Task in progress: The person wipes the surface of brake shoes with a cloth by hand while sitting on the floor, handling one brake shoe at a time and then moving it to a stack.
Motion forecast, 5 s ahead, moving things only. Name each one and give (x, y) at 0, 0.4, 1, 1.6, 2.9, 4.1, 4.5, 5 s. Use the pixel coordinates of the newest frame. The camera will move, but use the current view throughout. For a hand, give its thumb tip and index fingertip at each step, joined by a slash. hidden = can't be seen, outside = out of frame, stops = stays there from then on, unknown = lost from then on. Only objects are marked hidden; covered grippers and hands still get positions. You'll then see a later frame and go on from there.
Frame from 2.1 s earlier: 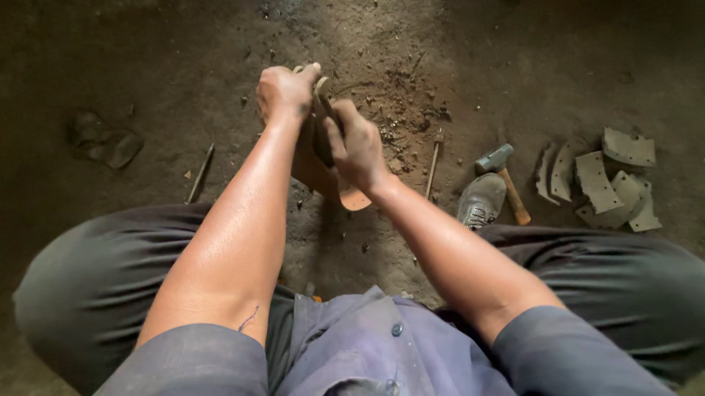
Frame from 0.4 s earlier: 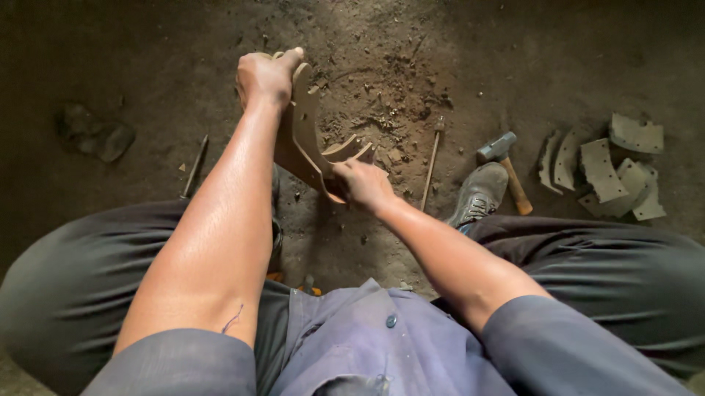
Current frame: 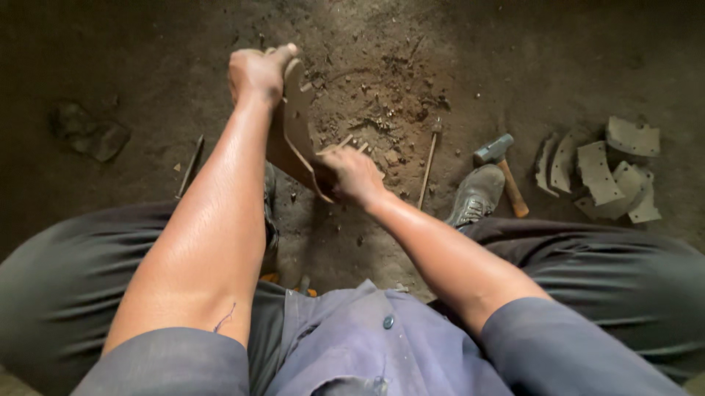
curved rusty metal brake shoe: (295, 137) (302, 139) (372, 76) (365, 111) (360, 97) (364, 96) (363, 104) (362, 103)
small pale wiping cloth: hidden hidden hidden (381, 123) (364, 125) (355, 124) (398, 118) (389, 119)
left hand: (293, 46)/(282, 65) (311, 47)/(300, 68) (365, 118)/(345, 86) (322, 128)/(320, 122) (313, 103)/(306, 114) (319, 110)/(311, 115) stops
right hand: (326, 162)/(322, 154) (310, 168)/(301, 153) (383, 103)/(382, 96) (392, 112)/(390, 114) (379, 116)/(377, 91) (353, 136)/(339, 117) (402, 132)/(408, 101) (398, 122)/(398, 112)

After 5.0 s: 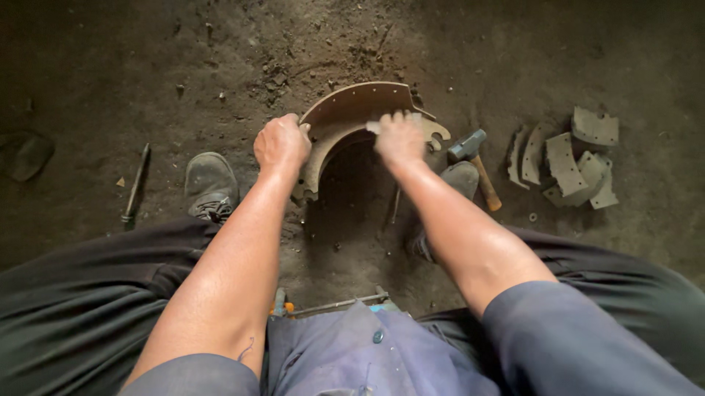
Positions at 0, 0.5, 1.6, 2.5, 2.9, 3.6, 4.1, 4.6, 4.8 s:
small pale wiping cloth: (378, 128) (417, 122) (438, 130) (371, 125) (361, 132) (413, 123) (414, 122) (417, 123) (377, 133)
right hand: (387, 131)/(386, 121) (382, 122)/(385, 120) (399, 130)/(399, 116) (366, 137)/(353, 130) (344, 145)/(332, 131) (383, 136)/(378, 124) (382, 142)/(377, 122) (374, 146)/(374, 110) (349, 172)/(344, 139)

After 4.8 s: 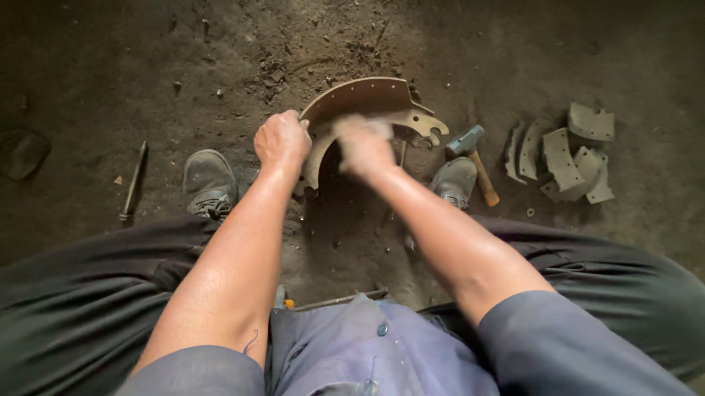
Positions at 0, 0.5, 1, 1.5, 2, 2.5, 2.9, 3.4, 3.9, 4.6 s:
small pale wiping cloth: (377, 129) (375, 126) (362, 128) (357, 126) (376, 126) (389, 124) (371, 129) (374, 127) (373, 124) (399, 120)
right hand: (348, 168)/(343, 134) (351, 169)/(345, 122) (342, 175)/(333, 129) (341, 169)/(326, 128) (355, 167)/(338, 119) (362, 167)/(352, 116) (347, 176)/(334, 126) (350, 174)/(339, 124) (350, 168)/(334, 120) (365, 163)/(367, 113)

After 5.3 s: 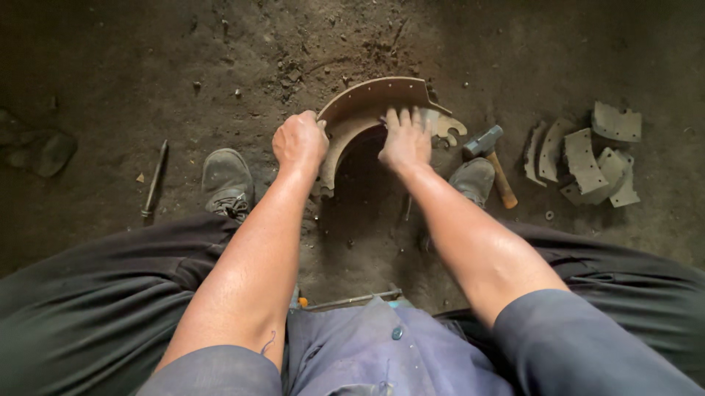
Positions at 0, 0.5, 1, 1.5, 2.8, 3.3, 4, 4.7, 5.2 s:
small pale wiping cloth: (426, 119) (396, 124) (380, 124) (425, 114) (434, 117) (367, 136) (388, 124) (343, 160) (375, 133)
left hand: (323, 122)/(314, 124) (324, 121)/(314, 124) (323, 122)/(314, 124) (324, 123)/(313, 126) (321, 121)/(312, 123) (322, 119)/(314, 123) (322, 113)/(311, 126) (319, 102)/(304, 120) (319, 103)/(305, 119)
right hand: (379, 154)/(382, 105) (370, 163)/(366, 114) (363, 168)/(347, 122) (384, 154)/(381, 113) (388, 153)/(388, 106) (351, 162)/(328, 147) (363, 167)/(345, 128) (348, 224)/(315, 180) (352, 161)/(334, 130)

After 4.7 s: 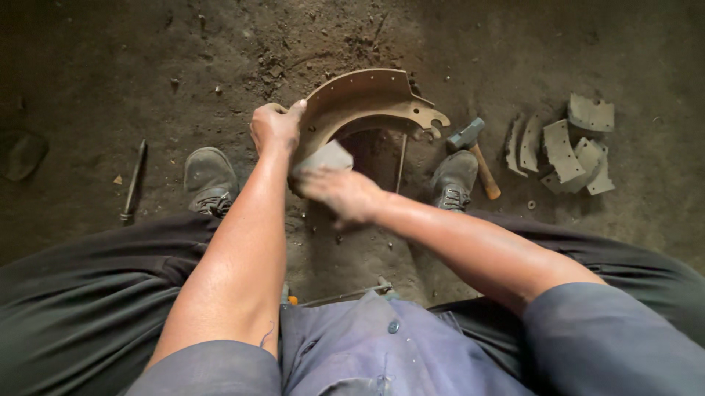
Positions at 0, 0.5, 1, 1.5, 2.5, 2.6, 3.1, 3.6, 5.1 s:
small pale wiping cloth: (331, 160) (362, 132) (366, 131) (362, 133) (350, 145) (332, 163) (326, 159) (327, 140) (365, 131)
right hand: (337, 223)/(303, 180) (339, 160)/(321, 129) (339, 155)/(321, 138) (340, 162)/(322, 147) (335, 175)/(311, 167) (327, 200)/(299, 191) (319, 197)/(297, 189) (327, 174)/(297, 164) (341, 159)/(327, 139)

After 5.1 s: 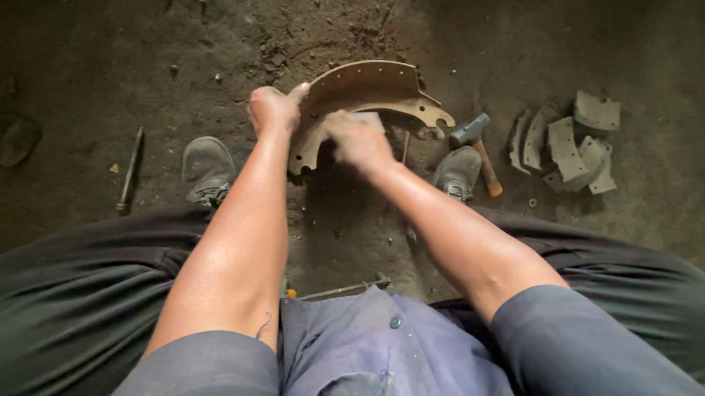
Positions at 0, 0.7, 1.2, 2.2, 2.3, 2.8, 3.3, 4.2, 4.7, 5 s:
small pale wiping cloth: (367, 122) (334, 134) (330, 137) (334, 142) (333, 141) (355, 127) (337, 139) (353, 126) (335, 141) (347, 131)
right hand: (342, 150)/(329, 130) (329, 187)/(300, 147) (314, 165)/(298, 155) (312, 167)/(303, 157) (316, 166)/(301, 155) (327, 151)/(316, 129) (309, 162)/(303, 153) (312, 141)/(312, 131) (309, 166)/(298, 155) (322, 158)/(317, 152)

